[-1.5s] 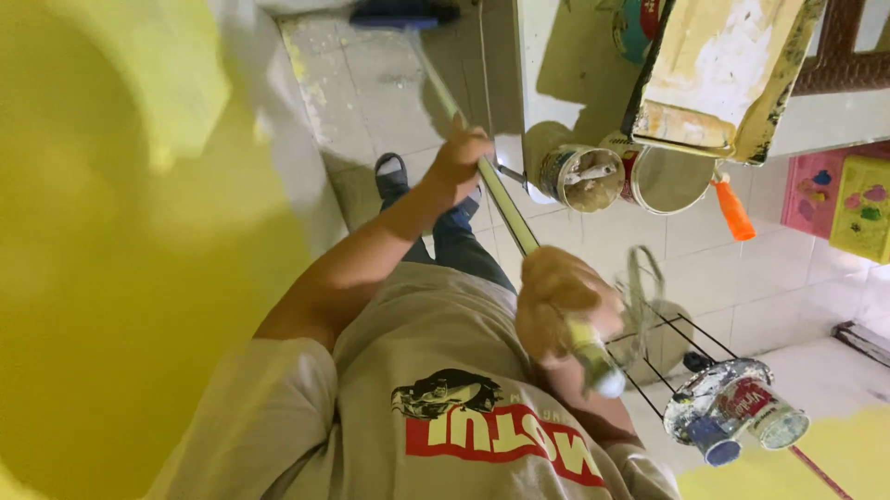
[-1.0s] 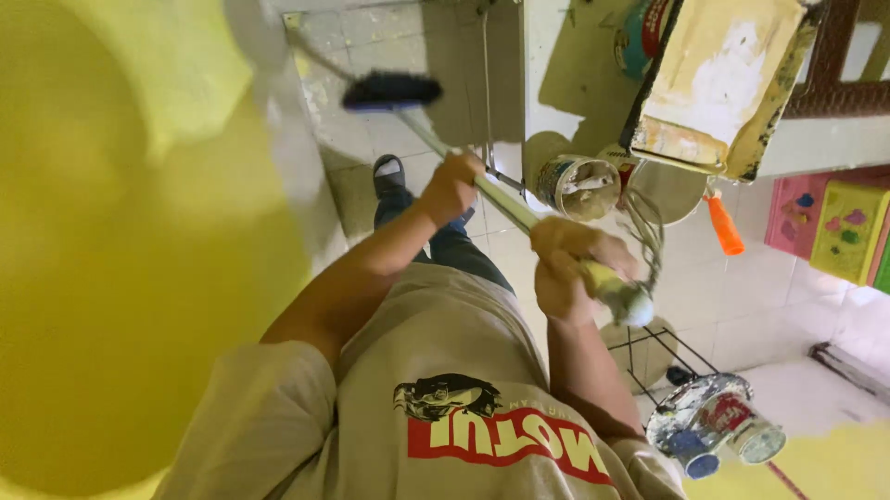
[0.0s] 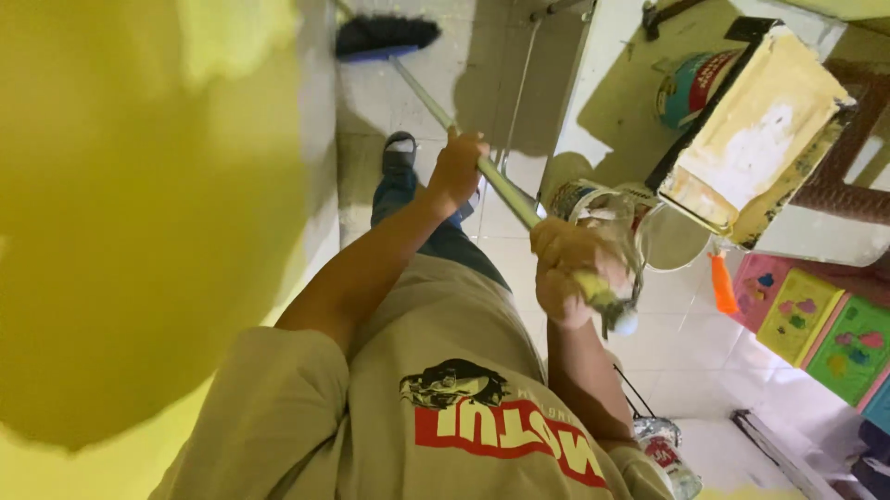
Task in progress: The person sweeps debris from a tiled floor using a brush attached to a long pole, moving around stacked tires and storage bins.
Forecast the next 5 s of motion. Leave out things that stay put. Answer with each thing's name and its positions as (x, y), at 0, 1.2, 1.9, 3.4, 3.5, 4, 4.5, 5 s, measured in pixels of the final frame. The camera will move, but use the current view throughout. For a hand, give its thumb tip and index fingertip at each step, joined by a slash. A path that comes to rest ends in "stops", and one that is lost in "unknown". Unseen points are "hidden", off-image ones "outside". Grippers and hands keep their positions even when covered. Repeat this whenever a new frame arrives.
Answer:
long-handled broom with blue head and black bristles: (480, 161) (480, 219) (479, 264) (489, 253) (486, 238) (457, 300) (442, 358) (462, 393)
left hand: (482, 158)/(482, 162) (481, 194)/(481, 196) (487, 236)/(493, 231) (505, 226)/(502, 223) (497, 209)/(494, 209) (467, 266)/(469, 259) (449, 320)/(449, 318) (468, 341)/(465, 340)
right hand: (537, 266)/(545, 272) (551, 352)/(555, 347) (556, 388)/(558, 383) (521, 407)/(522, 397) (516, 374)/(516, 364) (519, 433)/(523, 419) (491, 458)/(502, 456) outside

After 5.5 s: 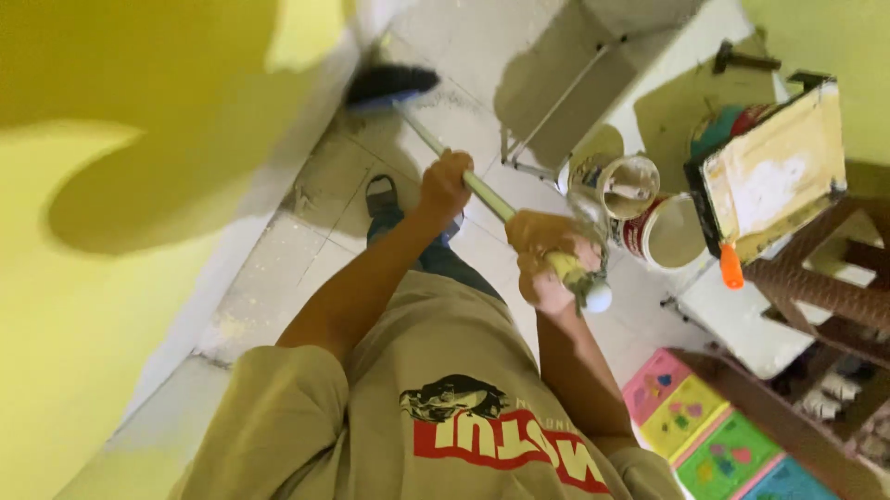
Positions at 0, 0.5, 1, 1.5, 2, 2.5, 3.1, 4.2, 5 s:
long-handled broom with blue head and black bristles: (467, 176) (435, 200) (464, 216) (439, 237) (444, 312) (398, 286) (439, 305) (450, 198) (436, 261)
left hand: (472, 167)/(470, 168) (448, 196)/(447, 185) (466, 204)/(468, 195) (447, 208)/(451, 207) (453, 277)/(461, 269) (408, 257)/(411, 251) (453, 263)/(465, 257) (458, 180)/(461, 180) (458, 232)/(456, 230)
right hand: (526, 248)/(535, 247) (507, 320)/(515, 320) (595, 260)/(602, 258) (514, 357)/(523, 357) (510, 432)/(515, 431) (474, 372)/(482, 377) (537, 489)/outside (521, 310)/(525, 307) (525, 434)/(535, 432)

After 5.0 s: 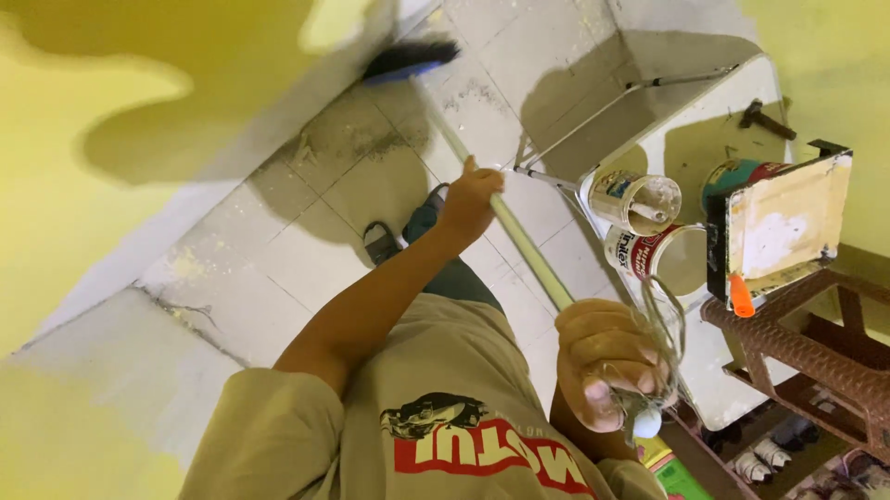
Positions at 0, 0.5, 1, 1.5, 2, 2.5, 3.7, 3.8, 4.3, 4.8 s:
long-handled broom with blue head and black bristles: (494, 200) (491, 146) (397, 231) (361, 312) (294, 320) (321, 286) (412, 269) (404, 276) (365, 233) (449, 213)
left hand: (498, 193)/(499, 189) (492, 138)/(494, 139) (416, 215)/(415, 206) (395, 277)/(395, 272) (333, 283)/(331, 285) (345, 255)/(341, 248) (433, 245)/(436, 238) (427, 244)/(427, 236) (377, 210)/(379, 206) (451, 194)/(460, 195)
right hand: (596, 375)/(607, 375) (553, 253)/(563, 256) (467, 347)/(475, 340) (396, 432)/(397, 420) (383, 418)/(375, 404) (400, 336)/(410, 336) (508, 370)/(520, 366) (509, 379)/(518, 375) (457, 270)/(477, 267) (576, 266)/(590, 267)

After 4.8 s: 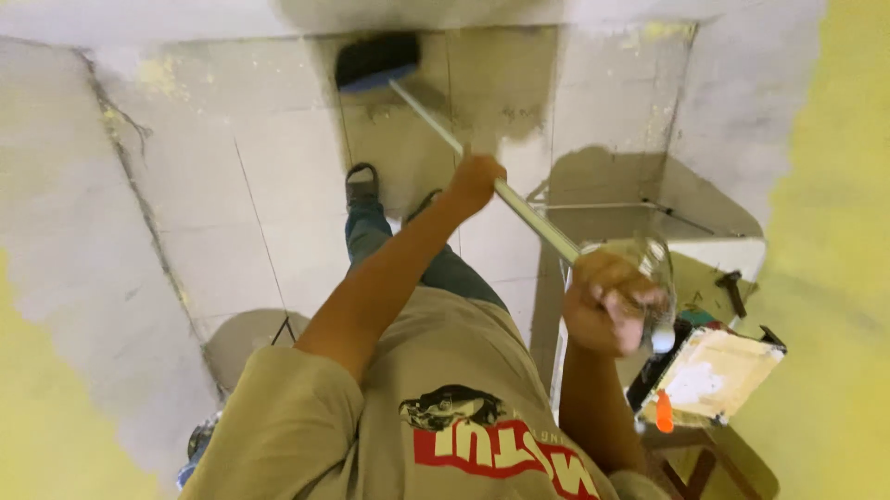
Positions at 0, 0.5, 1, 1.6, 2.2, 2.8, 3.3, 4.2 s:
long-handled broom with blue head and black bristles: (498, 185) (510, 218) (516, 208) (512, 182) (503, 165) (471, 207) (438, 212) (405, 246)
left hand: (494, 175)/(501, 181) (498, 209)/(511, 208) (503, 204)/(511, 208) (507, 178)/(512, 182) (499, 161)/(505, 169) (468, 200)/(480, 201) (442, 207)/(450, 199) (415, 216)/(415, 208)
right hand: (605, 293)/(617, 301) (610, 379)/(596, 377) (615, 325)/(605, 334) (612, 314)/(620, 322) (583, 310)/(579, 312) (524, 364)/(521, 356) (493, 358)/(492, 362) (446, 366)/(456, 378)

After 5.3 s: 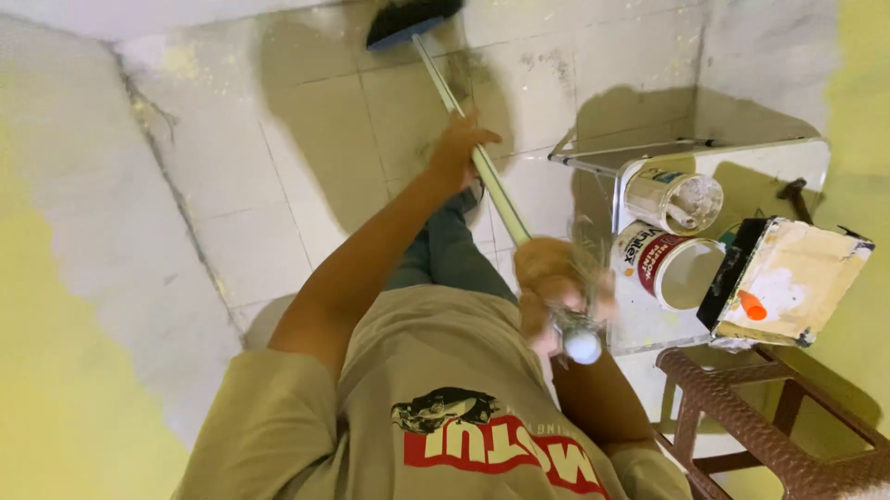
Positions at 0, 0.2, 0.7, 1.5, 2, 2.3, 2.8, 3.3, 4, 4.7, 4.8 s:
long-handled broom with blue head and black bristles: (476, 151) (486, 131) (534, 236) (568, 126) (532, 259) (494, 276) (480, 249) (511, 353) (453, 276) (523, 368) (533, 355)
left hand: (482, 160)/(495, 143) (484, 138)/(485, 133) (522, 244)/(537, 235) (536, 133)/(544, 133) (514, 255)/(528, 253) (485, 254)/(500, 256) (475, 228)/(489, 224) (500, 325)/(515, 323) (451, 247)/(452, 243) (513, 336)/(527, 328) (521, 314)/(533, 306)
right hand: (539, 273)/(542, 295) (541, 222)/(541, 246) (664, 372)/(641, 356) (618, 224)/(617, 229) (623, 404)/(623, 405) (530, 470)/(535, 467) (501, 379)/(506, 383) outside (505, 398)/(508, 417) outside outside

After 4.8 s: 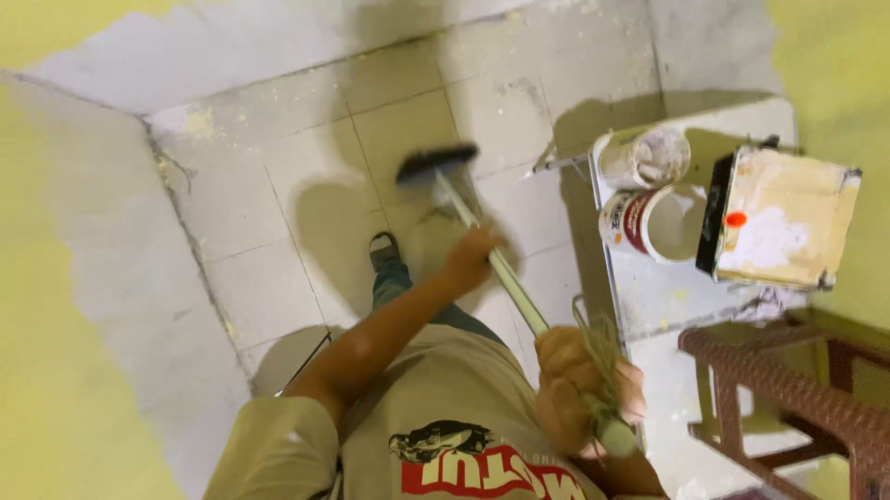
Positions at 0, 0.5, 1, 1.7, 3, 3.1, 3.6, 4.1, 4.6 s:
long-handled broom with blue head and black bristles: (494, 256) (505, 240) (503, 306) (488, 243) (401, 219) (413, 233) (484, 325) (390, 250) (462, 341)
left hand: (494, 252)/(502, 239) (497, 241)/(503, 234) (485, 312)/(506, 301) (478, 242)/(487, 241) (416, 214)/(412, 200) (427, 228)/(424, 216) (493, 316)/(493, 312) (409, 239)/(408, 223) (480, 328)/(478, 323)
right hand: (557, 351)/(564, 366) (523, 315)/(528, 328) (557, 424)/(568, 424) (513, 336)/(519, 347) (426, 298)/(432, 309) (446, 314)/(453, 326) (573, 421)/(581, 424) (423, 357)/(427, 359) (511, 452)/(525, 454)

